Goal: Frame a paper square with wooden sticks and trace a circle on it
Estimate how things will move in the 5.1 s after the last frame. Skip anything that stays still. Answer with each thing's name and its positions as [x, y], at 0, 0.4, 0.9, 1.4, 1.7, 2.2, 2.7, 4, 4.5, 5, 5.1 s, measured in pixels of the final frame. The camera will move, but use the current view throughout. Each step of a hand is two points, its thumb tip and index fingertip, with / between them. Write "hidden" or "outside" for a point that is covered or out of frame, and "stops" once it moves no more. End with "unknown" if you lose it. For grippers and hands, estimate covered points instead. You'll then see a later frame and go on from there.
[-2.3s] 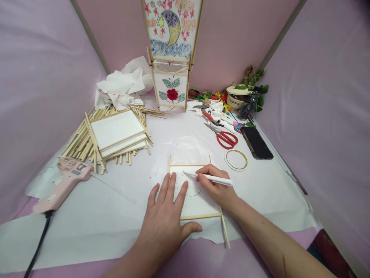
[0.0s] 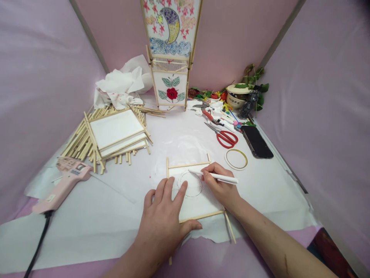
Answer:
stick-framed paper square with circle drawing: [193, 190] [193, 190] [193, 190] [193, 190] [193, 190] [195, 177] stops
white pen: [215, 176] [216, 176] [217, 177] [228, 173] [222, 170] [192, 147] [209, 164] stops
left hand: [196, 219]/[185, 183] [194, 220]/[185, 183] [194, 220]/[185, 184] [194, 219]/[184, 183] [195, 219]/[184, 184] [201, 225]/[193, 195] [202, 214]/[190, 184] stops
right hand: [205, 173]/[204, 177] [205, 173]/[205, 176] [207, 173]/[207, 177] [219, 166]/[215, 163] [213, 167]/[210, 159] [187, 148]/[179, 143] [199, 165]/[198, 166] [198, 166]/[197, 167] [199, 165]/[198, 168] stops

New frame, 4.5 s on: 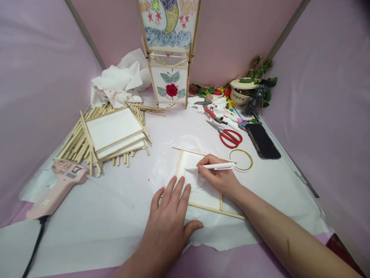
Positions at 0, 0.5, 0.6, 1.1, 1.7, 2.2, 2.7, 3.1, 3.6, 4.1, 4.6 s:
stick-framed paper square with circle drawing: [198, 179] [198, 179] [198, 179] [198, 179] [198, 179] [198, 179] [198, 179] [198, 179] [197, 182] [193, 185] [192, 185]
white pen: [210, 167] [212, 166] [212, 166] [213, 165] [214, 165] [214, 164] [216, 164] [217, 165] [229, 159] [212, 159] [212, 169]
right hand: [200, 167]/[199, 170] [201, 166]/[201, 170] [201, 166]/[202, 169] [202, 165]/[202, 169] [203, 164]/[203, 168] [204, 165]/[205, 169] [204, 164]/[206, 168] [206, 164]/[208, 168] [217, 157]/[217, 161] [201, 160]/[201, 162] [200, 171]/[200, 174]

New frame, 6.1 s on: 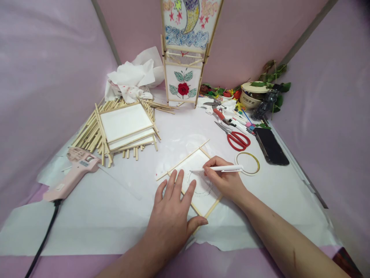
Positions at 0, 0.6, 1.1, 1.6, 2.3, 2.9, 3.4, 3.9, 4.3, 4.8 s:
white pen: [217, 168] [218, 169] [219, 168] [220, 167] [223, 168] [220, 168] [221, 168] [230, 168] [224, 171] [220, 174]
right hand: [206, 168]/[205, 171] [207, 169]/[207, 171] [207, 168]/[207, 171] [208, 167]/[208, 171] [211, 166]/[212, 170] [208, 168]/[209, 171] [210, 167]/[210, 170] [217, 164]/[217, 168] [212, 169]/[212, 172] [208, 174]/[207, 177]

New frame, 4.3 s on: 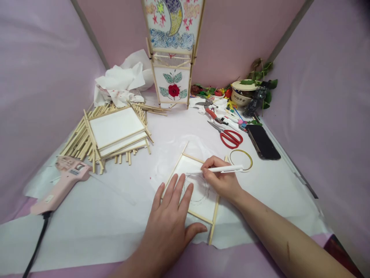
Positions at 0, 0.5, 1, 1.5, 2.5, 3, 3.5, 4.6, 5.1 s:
white pen: [216, 170] [212, 174] [210, 173] [211, 172] [214, 171] [215, 170] [216, 170] [225, 163] [224, 163]
left hand: [207, 226]/[193, 187] [206, 224]/[190, 187] [207, 225]/[191, 186] [207, 225]/[191, 187] [205, 226]/[191, 187] [206, 229]/[191, 187] [206, 229]/[190, 187] [197, 225]/[187, 187] [181, 194]/[175, 176]
right hand: [204, 169]/[204, 172] [201, 175]/[200, 177] [200, 175]/[199, 178] [200, 172]/[200, 175] [203, 170]/[204, 175] [203, 169]/[204, 174] [205, 169]/[205, 173] [217, 158]/[212, 152] [215, 158]/[210, 157]

